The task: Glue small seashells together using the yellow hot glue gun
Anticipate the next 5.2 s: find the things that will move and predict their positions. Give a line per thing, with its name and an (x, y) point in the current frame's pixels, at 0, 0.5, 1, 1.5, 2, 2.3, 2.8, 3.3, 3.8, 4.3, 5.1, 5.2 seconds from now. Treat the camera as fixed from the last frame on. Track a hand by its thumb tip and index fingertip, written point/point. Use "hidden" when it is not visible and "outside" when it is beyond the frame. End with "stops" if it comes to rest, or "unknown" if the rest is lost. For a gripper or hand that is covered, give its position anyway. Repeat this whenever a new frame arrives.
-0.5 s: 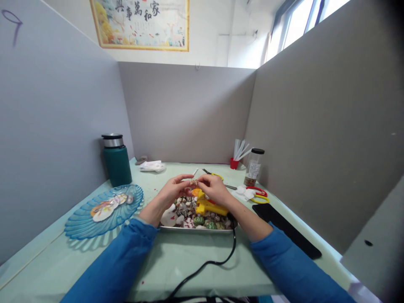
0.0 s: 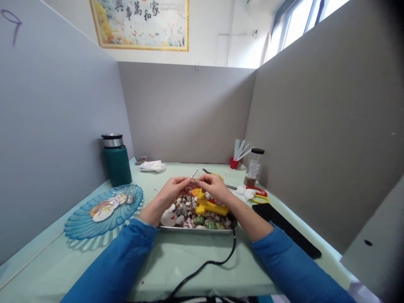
right hand: (197, 183)/(196, 185) (198, 183)/(198, 186) (197, 182)/(198, 185) (196, 181)/(197, 185) (197, 182)/(198, 186) (197, 182)/(198, 186) (195, 181)/(197, 178) stops

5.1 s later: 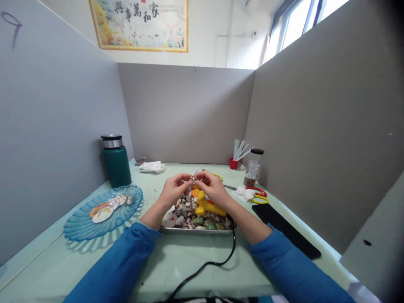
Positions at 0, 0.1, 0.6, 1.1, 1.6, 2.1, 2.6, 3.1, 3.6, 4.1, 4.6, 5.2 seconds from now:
yellow hot glue gun: (205, 205) (205, 205) (205, 205) (205, 205) (205, 205) (205, 205) (205, 205) (205, 205) (204, 205) (207, 190) (206, 171) (203, 175)
small white seashell: (193, 179) (193, 179) (193, 179) (193, 180) (192, 180) (192, 182) (193, 182) (193, 180) (188, 180) (187, 180) (186, 179) (183, 178)
left hand: (195, 181)/(193, 179) (194, 182)/(194, 179) (194, 182)/(194, 179) (194, 182)/(194, 180) (193, 181)/(191, 178) (195, 186)/(190, 182) (194, 186)/(192, 181) (195, 183)/(192, 181) (190, 184)/(187, 183) (187, 183)/(186, 180) (186, 181)/(186, 179) (184, 179)/(183, 177)
right hand: (196, 181)/(194, 179) (196, 181)/(194, 179) (196, 182)/(194, 180) (196, 182)/(194, 180) (196, 181)/(197, 182) (196, 181)/(196, 184) (198, 181)/(197, 184) (196, 181)/(197, 182) (205, 212)/(206, 197) (209, 194)/(209, 192) (209, 179)/(208, 181) (206, 183)/(208, 189)

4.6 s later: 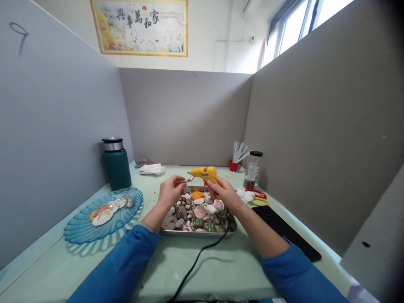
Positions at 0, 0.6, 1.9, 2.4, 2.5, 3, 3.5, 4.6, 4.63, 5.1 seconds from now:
yellow hot glue gun: (205, 173) (203, 178) (206, 176) (205, 177) (205, 176) (211, 173) (211, 173) (213, 173) (213, 173) (206, 181)
small white seashell: (186, 181) (182, 180) hidden hidden hidden (192, 181) (199, 188) (200, 187) (200, 186) (183, 176)
left hand: (186, 183)/(185, 181) (184, 181)/(183, 179) (186, 201)/(189, 201) (183, 202)/(187, 202) (183, 201)/(186, 201) (191, 182)/(187, 181) (199, 187)/(195, 187) (199, 188)/(199, 188) (199, 188)/(198, 188) (184, 177)/(182, 176)
right hand: (209, 181)/(208, 184) (205, 185)/(208, 191) (206, 183)/(206, 186) (205, 183)/(205, 185) (205, 184)/(204, 184) (205, 186)/(207, 182) (204, 188)/(207, 185) (204, 186)/(207, 185) (204, 186)/(207, 185) (203, 190)/(203, 185)

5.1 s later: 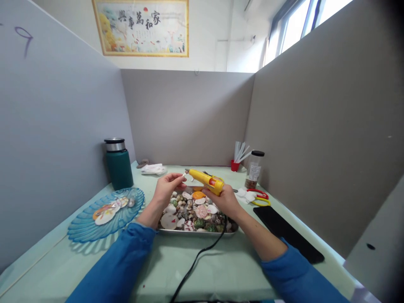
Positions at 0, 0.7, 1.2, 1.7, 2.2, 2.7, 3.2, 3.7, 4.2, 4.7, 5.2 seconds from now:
yellow hot glue gun: (207, 181) (203, 185) (203, 185) (203, 186) stops

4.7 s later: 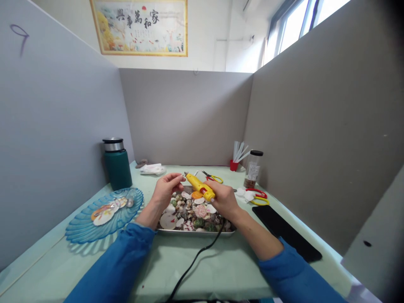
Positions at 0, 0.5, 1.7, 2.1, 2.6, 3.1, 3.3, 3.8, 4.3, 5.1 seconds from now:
yellow hot glue gun: (201, 187) (200, 188) (202, 185) (201, 188) (204, 183) (207, 183) (205, 193) (206, 208) stops
small white seashell: (184, 176) (183, 176) (184, 176) (184, 176) (183, 174) (181, 173) (182, 173) (185, 173) (188, 176) (191, 179)
left hand: (183, 177)/(183, 176) (183, 177)/(182, 176) (184, 177)/(182, 176) (183, 176)/(182, 176) (182, 176)/(182, 175) (181, 175)/(180, 174) (181, 175)/(181, 174) (184, 177)/(184, 176) (187, 179)/(186, 178) (191, 181)/(189, 181)
right hand: (210, 194)/(202, 185) (208, 194)/(201, 186) (209, 192)/(202, 184) (209, 194)/(201, 187) (208, 190)/(204, 184) (207, 190)/(207, 184) (207, 200)/(207, 192) (196, 183)/(195, 179) (193, 179)/(193, 178) (194, 176)/(196, 176)

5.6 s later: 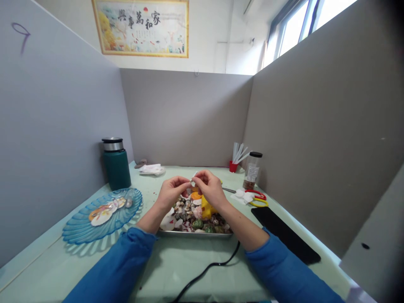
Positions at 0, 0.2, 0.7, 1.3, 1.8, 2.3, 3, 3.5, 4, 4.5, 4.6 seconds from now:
small white seashell: (192, 183) (192, 183) (190, 179) (183, 178) (182, 176) (182, 176) (187, 179) (188, 180) stops
small brownish seashell: hidden hidden hidden hidden hidden (184, 189) (187, 184) (189, 183) (191, 179) stops
left hand: (192, 184)/(191, 184) (191, 183)/(190, 183) (189, 182)/(189, 182) (185, 179)/(184, 179) (182, 177)/(181, 178) (182, 177)/(181, 177) (186, 180)/(185, 180) (187, 180)/(185, 180) (189, 181)/(188, 181) (192, 184)/(192, 185) (192, 184)/(192, 185)
right hand: (195, 178)/(196, 179) (196, 176)/(196, 176) (197, 178)/(192, 175) (196, 182)/(192, 182) (190, 204)/(189, 209) (184, 192)/(182, 191) (189, 185)/(189, 185) (193, 187)/(187, 185) (195, 182)/(192, 182) stops

